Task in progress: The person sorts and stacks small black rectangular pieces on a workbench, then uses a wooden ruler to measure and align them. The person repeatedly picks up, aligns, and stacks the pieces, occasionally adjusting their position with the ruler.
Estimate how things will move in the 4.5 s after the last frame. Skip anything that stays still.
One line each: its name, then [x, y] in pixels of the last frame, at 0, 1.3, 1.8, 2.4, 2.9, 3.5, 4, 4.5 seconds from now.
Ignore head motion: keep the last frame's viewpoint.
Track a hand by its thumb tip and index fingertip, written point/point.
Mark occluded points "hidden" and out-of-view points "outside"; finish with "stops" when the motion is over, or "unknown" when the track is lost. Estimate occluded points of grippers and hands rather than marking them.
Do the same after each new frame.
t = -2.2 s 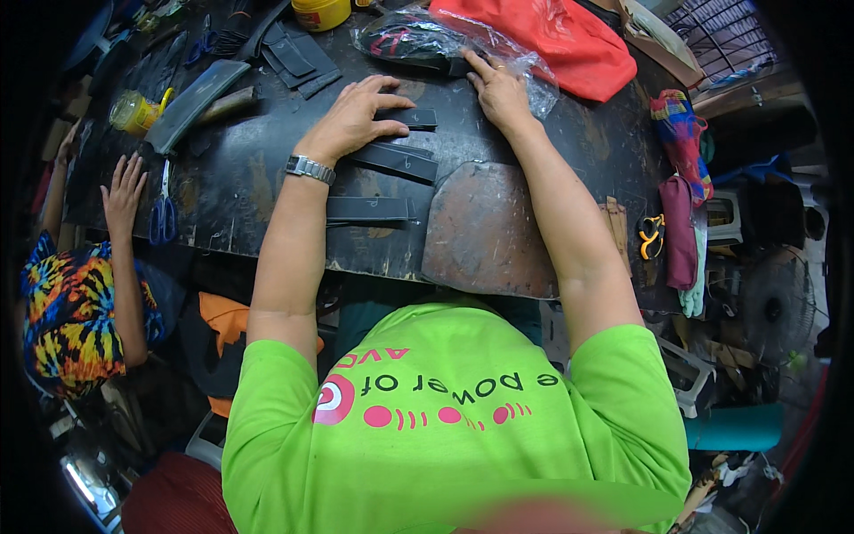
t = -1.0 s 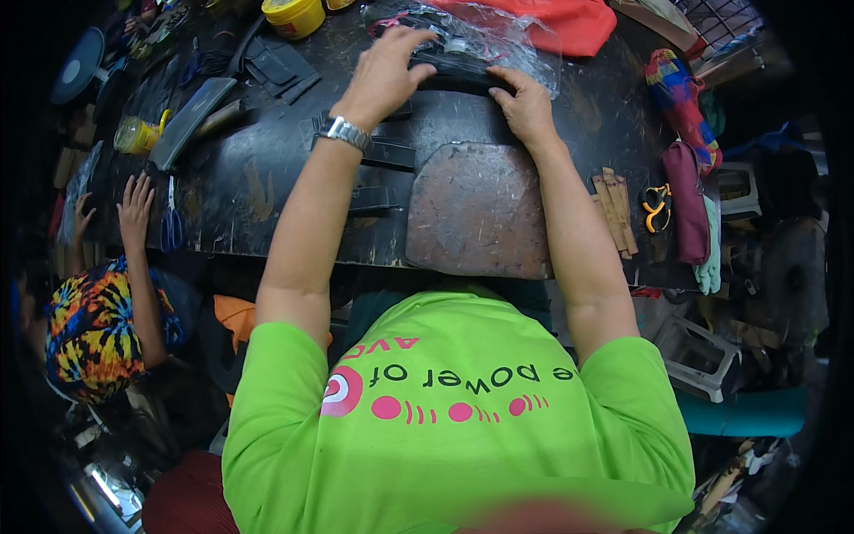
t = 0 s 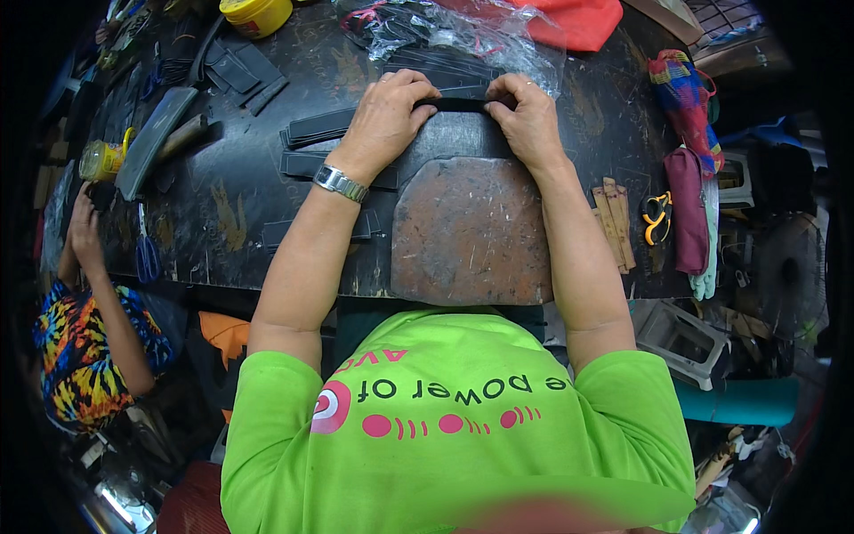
left hand: [430, 108]/[435, 90] [435, 110]/[442, 98] [435, 113]/[443, 99] [435, 111]/[444, 98] [435, 112]/[444, 96] [440, 112]/[450, 88] [443, 109]/[447, 95] [447, 111]/[450, 100]
right hand: [489, 104]/[491, 91] [486, 94]/[485, 72] [486, 92]/[485, 75] [483, 96]/[485, 82] [475, 102]/[480, 89] [482, 102]/[476, 77] [460, 116]/[461, 89] [462, 110]/[467, 93]

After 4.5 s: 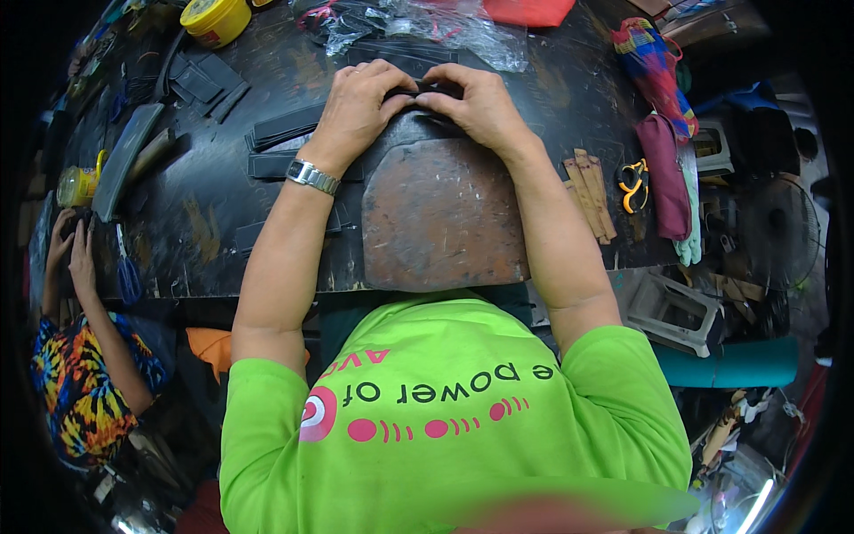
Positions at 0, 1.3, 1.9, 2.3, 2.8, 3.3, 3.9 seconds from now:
stack of black strips: [427, 91] [486, 82] [515, 90] [521, 90] [517, 106] [530, 116] [530, 116]
left hand: [409, 99]/[411, 87] [405, 98]/[412, 72] [405, 102]/[411, 80] [406, 103]/[412, 79] [399, 94]/[401, 68] [403, 95]/[402, 47] [404, 95]/[407, 44]
right hand: [424, 96]/[428, 78] [502, 87]/[501, 69] [530, 87]/[528, 80] [541, 80]/[539, 74] [515, 74]/[522, 66] [437, 76]/[446, 55] [438, 78]/[447, 62]

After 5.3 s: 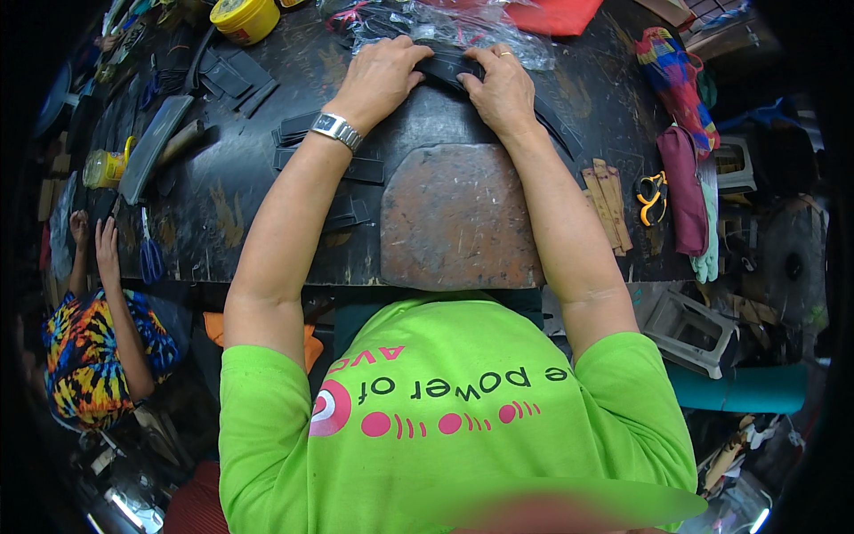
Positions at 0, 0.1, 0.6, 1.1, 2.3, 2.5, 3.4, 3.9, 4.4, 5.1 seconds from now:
stack of black strips: [446, 69] [446, 70] [446, 70] [446, 72] [573, 94] [574, 95] [577, 102] stops
stack of black strips: [444, 53] [444, 53] [444, 53] [444, 53] [443, 62] [442, 66] [441, 75] [454, 81] [593, 66] [606, 104]
left hand: [419, 73]/[429, 50] [419, 74]/[428, 52] [420, 72]/[425, 56] [419, 72]/[426, 51] [432, 69]/[437, 42] [431, 69]/[439, 46] [417, 73]/[426, 51] [430, 79]/[435, 63] [418, 199]/[426, 175] [442, 257]/[445, 242]
right hand: [462, 77]/[466, 53] [461, 77]/[467, 53] [463, 77]/[469, 56] [461, 79]/[463, 65] [584, 102]/[593, 85] [522, 83]/[527, 58] [461, 87]/[469, 74] [460, 73]/[464, 48] [603, 78]/[599, 68] [609, 145]/[613, 131]

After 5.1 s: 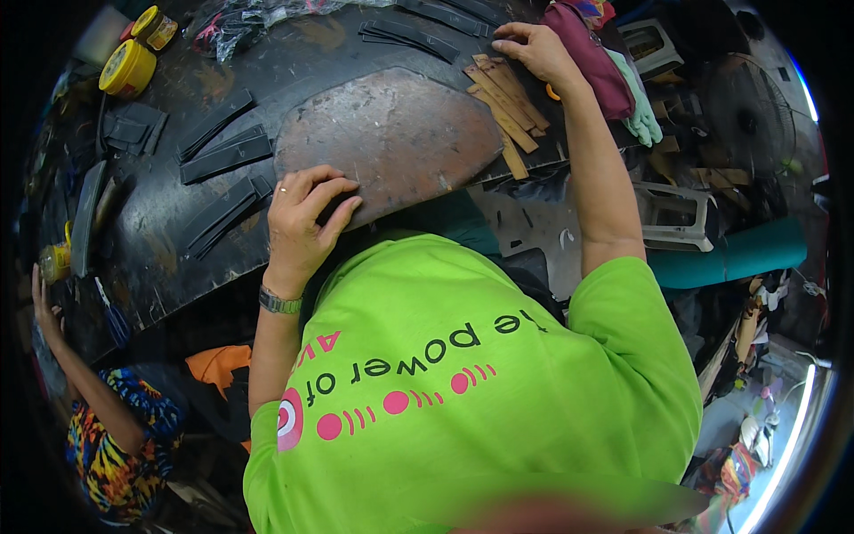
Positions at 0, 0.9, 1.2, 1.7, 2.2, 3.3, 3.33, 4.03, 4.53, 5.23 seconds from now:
thin brown stick tool: hidden hidden hidden hidden hidden hidden hidden hidden [380, 90] [353, 122]
left hand: [353, 201]/[348, 185] [334, 196]/[334, 184] [335, 197]/[334, 185] unknown
right hand: [493, 45]/[495, 33] [502, 86]/[505, 79] [522, 134]/[531, 124] [580, 58]/[587, 48] [565, 23]/[573, 16] [567, 12]/[568, 12] [568, 11]/[570, 12] outside [374, 112]/[373, 103] [345, 126]/[343, 130]

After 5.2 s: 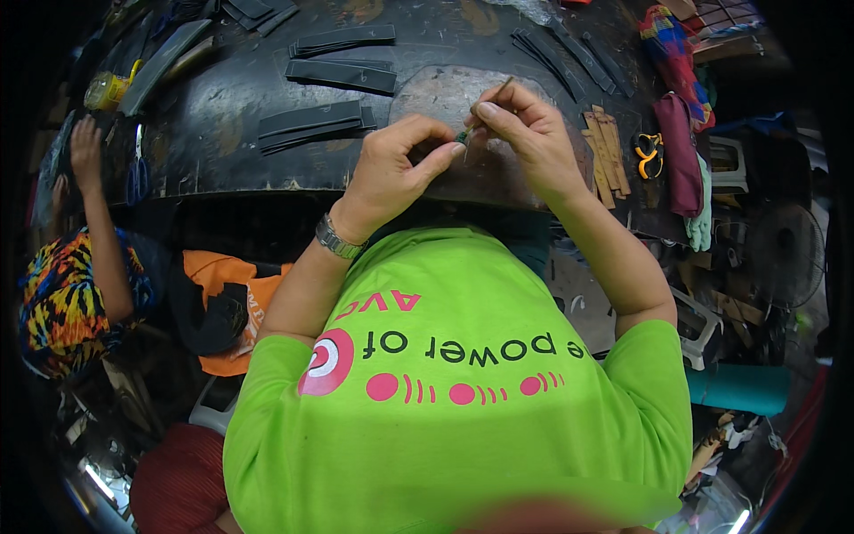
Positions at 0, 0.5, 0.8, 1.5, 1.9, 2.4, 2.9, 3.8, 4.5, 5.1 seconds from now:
thin brown stick tool: [487, 105] [469, 77] [446, 88] [430, 95] [429, 105] [476, 113] [432, 89] hidden [581, 241] [581, 241]
wooden ruler: [600, 151] [600, 151] [600, 151] [600, 151] [600, 151] [600, 151] [600, 151] hidden [591, 172] [588, 165]
left hand: [455, 152]/[450, 140] [461, 169]/[439, 167] [473, 180]/[457, 171] [478, 204]/[473, 190] [488, 380]/[495, 354] [470, 242]/[469, 226] [596, 507]/[618, 443] [582, 249]/[545, 213] [492, 184]/[487, 176] [484, 181]/[486, 172]
right hand: [482, 105]/[474, 108] [470, 85]/[460, 79] [450, 97]/[448, 88] [439, 111]/[438, 95] [438, 117]/[437, 101] [449, 103]/[439, 129] [418, 99]/[416, 105] [477, 78]/[465, 84] [590, 195]/[609, 186] [603, 194]/[613, 190]

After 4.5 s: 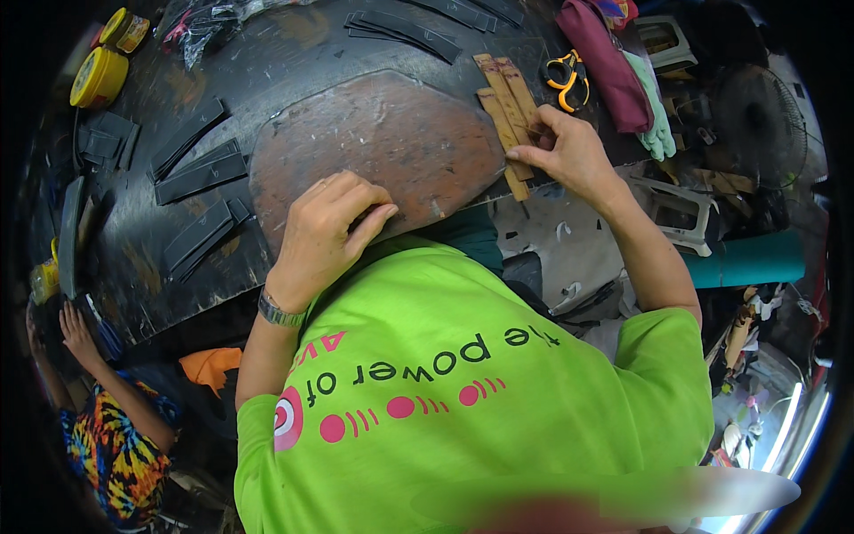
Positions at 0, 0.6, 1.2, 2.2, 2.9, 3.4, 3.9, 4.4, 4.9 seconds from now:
wooden ruler: [504, 131] [498, 124] [504, 114] [514, 109] [514, 116] stops
wooden ruler: [514, 175] [514, 175] [513, 138] [512, 135] [507, 140] stops
right hand: [514, 155]/[534, 133] [529, 149]/[539, 138] [516, 171]/[529, 152] [534, 156]/[549, 145] [556, 128]/[557, 113] [554, 122]/[565, 110] [549, 126]/[560, 114] [555, 119]/[563, 112] [551, 101]/[560, 103]

